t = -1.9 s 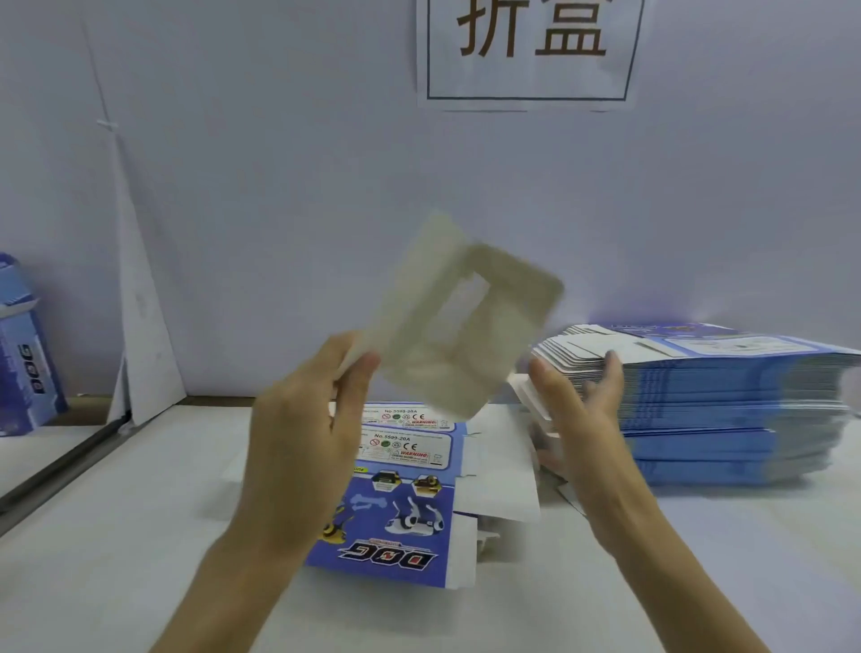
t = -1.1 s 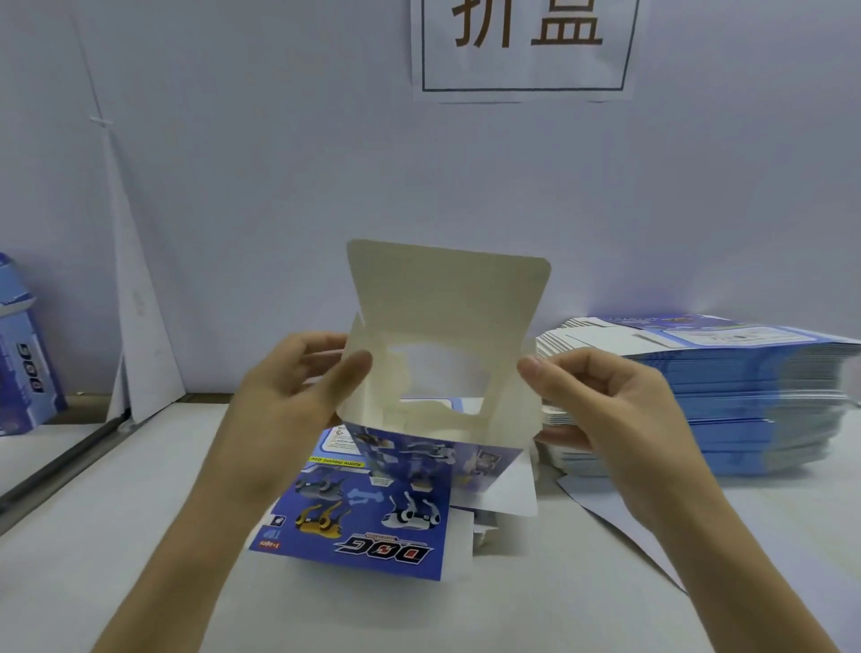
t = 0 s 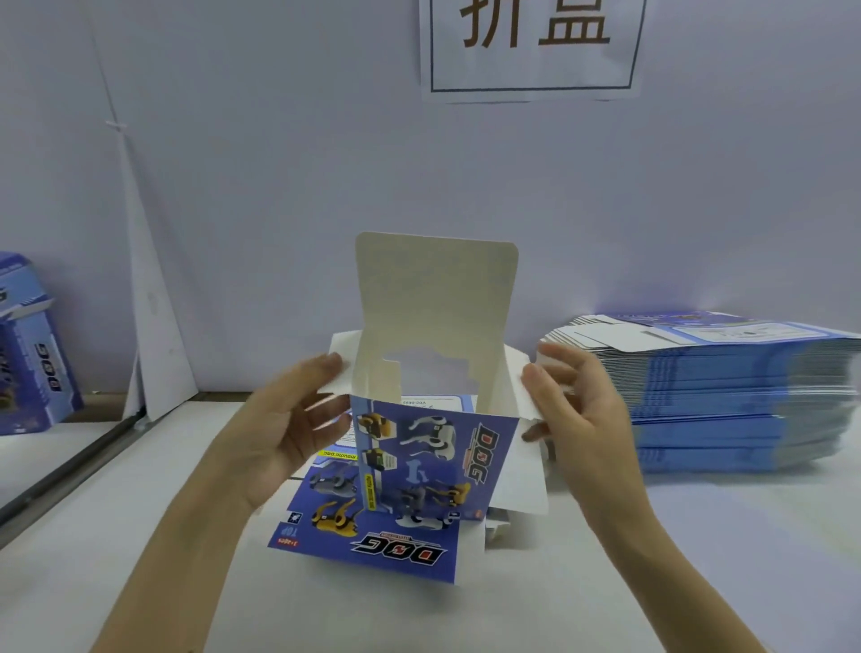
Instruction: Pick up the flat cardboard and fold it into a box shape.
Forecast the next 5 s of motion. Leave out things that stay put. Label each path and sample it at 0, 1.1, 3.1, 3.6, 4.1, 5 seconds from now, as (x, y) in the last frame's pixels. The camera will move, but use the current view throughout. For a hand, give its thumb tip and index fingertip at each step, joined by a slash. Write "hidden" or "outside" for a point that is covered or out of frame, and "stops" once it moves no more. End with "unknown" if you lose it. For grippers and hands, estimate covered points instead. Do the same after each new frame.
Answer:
blue DOG toy cardboard box: (433, 411) (431, 414) hidden (459, 385) (431, 405) (427, 418)
right hand: (529, 365)/(532, 353) (504, 388)/(496, 366) unknown

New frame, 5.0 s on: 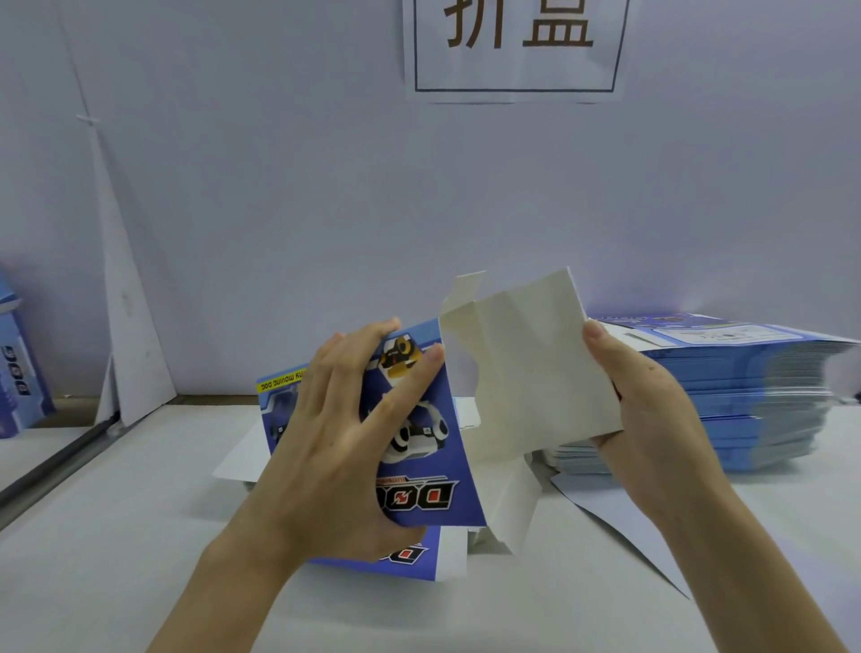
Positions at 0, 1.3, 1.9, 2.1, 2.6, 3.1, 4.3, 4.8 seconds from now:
blue DOG toy cardboard box: (404, 424) (439, 407) (391, 394) (405, 380) (455, 381) (439, 380) outside (10, 411)
blue DOG toy cardboard box: (390, 559) (390, 559) (390, 559) (390, 559) (390, 559) (390, 559) (390, 559) (352, 482)
left hand: (444, 499)/(435, 342) (459, 501)/(406, 317) (461, 424)/(302, 313) (459, 408)/(337, 312) (419, 399)/(420, 391) (394, 387)/(405, 413) outside (395, 517)/(371, 447)
right hand: (588, 330)/(548, 332) (581, 343)/(547, 337) (404, 536)/(453, 354) (414, 486)/(446, 368) (478, 414)/(478, 379) (463, 401)/(479, 370) (464, 403)/(438, 432) (414, 513)/(415, 465)

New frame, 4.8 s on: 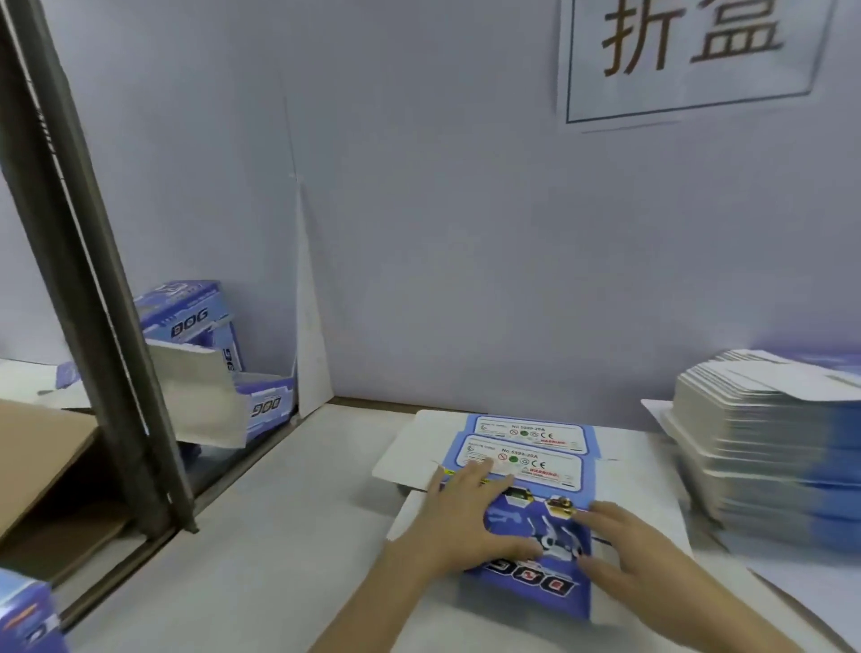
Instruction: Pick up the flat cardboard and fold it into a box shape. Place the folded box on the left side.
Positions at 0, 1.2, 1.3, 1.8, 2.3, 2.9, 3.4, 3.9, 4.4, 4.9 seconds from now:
blue DOG toy cardboard box: (522, 501) (582, 354) (612, 377) (631, 396) (597, 427) (609, 429) (619, 428) (624, 428) (629, 431) (636, 427)
left hand: (539, 542)/(510, 468) (473, 340)/(461, 312) (479, 356)/(472, 328) (552, 396)/(481, 324) (516, 396)/(538, 388) (520, 411)/(524, 403) (527, 415)/(524, 404) (527, 416)/(523, 404) (550, 417)/(544, 402) (583, 425)/(544, 383)
right hand: (562, 542)/(559, 493) (678, 426)/(681, 359) (676, 417)/(667, 365) (658, 419)/(683, 348) (639, 433)/(662, 371) (672, 445)/(651, 423) (680, 446)/(653, 421) (684, 442)/(665, 420) (670, 406)/(669, 386) (633, 430)/(631, 391)

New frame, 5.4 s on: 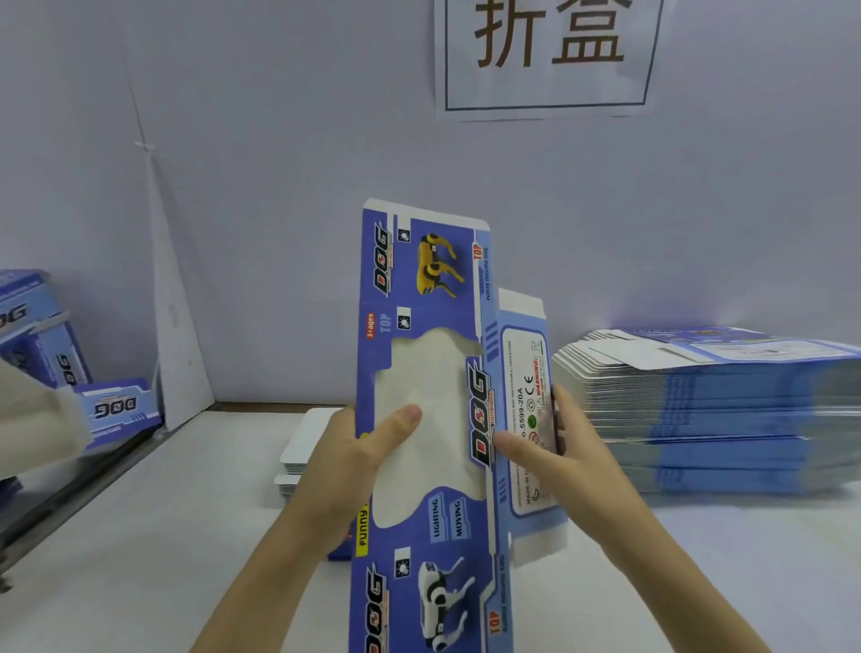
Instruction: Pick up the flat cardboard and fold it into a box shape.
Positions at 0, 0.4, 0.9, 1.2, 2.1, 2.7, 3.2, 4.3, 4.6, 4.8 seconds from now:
blue DOG toy cardboard box: (451, 424) (423, 424) (435, 399) (508, 341) (469, 435) (498, 494) (472, 501) (475, 499) (475, 499) (481, 504)
left hand: (412, 416)/(411, 404) (362, 384)/(392, 391) (342, 390)/(375, 388) (423, 408)/(425, 360) (415, 398)/(419, 369) (457, 444)/(441, 370) (484, 405)/(440, 363) unknown
right hand: (494, 430)/(514, 388) (531, 442)/(515, 368) (480, 480)/(509, 360) (525, 432)/(520, 373) (515, 430)/(512, 343) (543, 442)/(557, 315) (532, 446)/(535, 395) unknown

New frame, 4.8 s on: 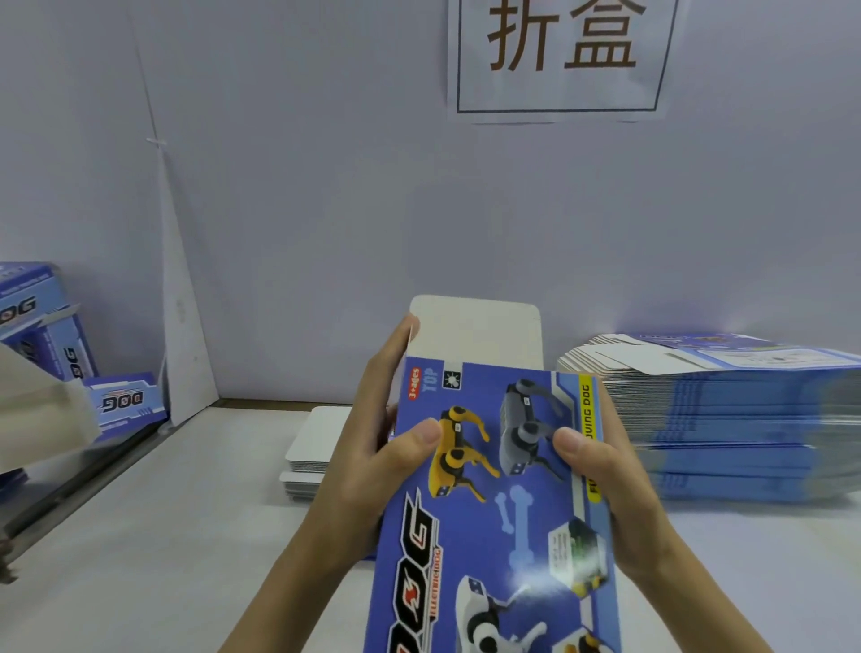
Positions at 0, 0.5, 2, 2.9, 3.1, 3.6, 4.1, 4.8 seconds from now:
blue DOG toy cardboard box: (495, 505) (498, 518) (486, 410) (526, 346) (498, 367) (484, 351) (456, 359) (482, 404)
left hand: (455, 433)/(424, 323) (423, 433)/(393, 452) (412, 392)/(436, 379) (549, 543)/(423, 313) (517, 480)/(385, 292) (517, 467)/(353, 288) (467, 417)/(428, 366) (477, 455)/(434, 405)
right hand: (558, 447)/(533, 396) (550, 441)/(529, 394) (488, 467)/(557, 421) (545, 408)/(596, 379) (533, 418)/(554, 404) (495, 431)/(515, 404) (605, 389)/(717, 373) (562, 399)/(528, 396)

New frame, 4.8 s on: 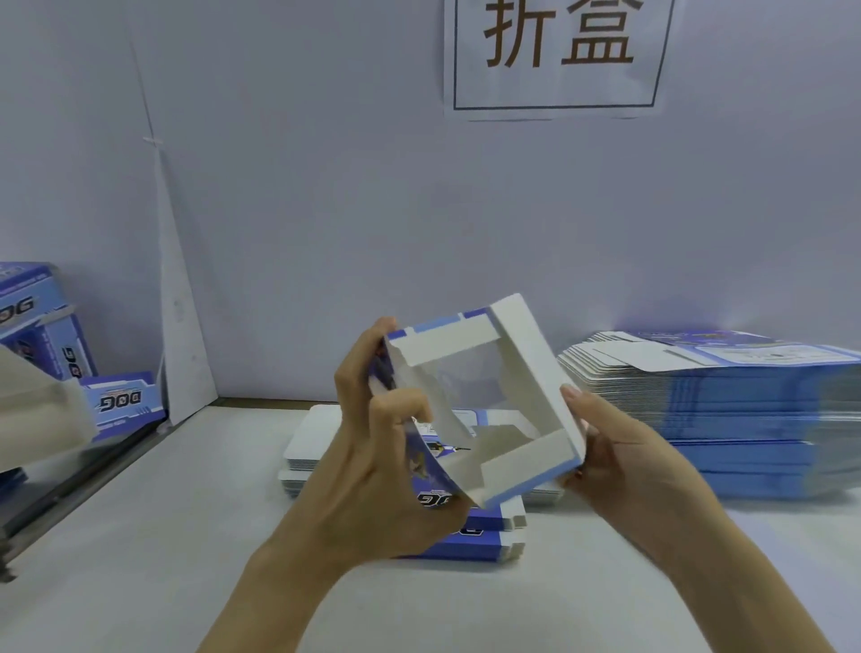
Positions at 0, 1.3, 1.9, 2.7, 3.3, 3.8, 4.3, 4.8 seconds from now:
blue DOG toy cardboard box: (478, 401) (482, 397) (458, 403) (460, 402) (434, 418) (436, 417) (436, 415) (423, 407)
left hand: (473, 453)/(429, 402) (499, 488)/(481, 354) (512, 506)/(492, 349) (509, 503)/(502, 354) (482, 497)/(488, 382) (489, 501)/(488, 389) (486, 487)/(485, 379) (491, 485)/(494, 397)
right hand: (558, 396)/(525, 393) (611, 362)/(605, 336) (632, 359)/(663, 320) (670, 345)/(671, 319) (602, 362)/(562, 356) (616, 351)/(564, 358) (610, 354)/(563, 363) (534, 393)/(508, 326)

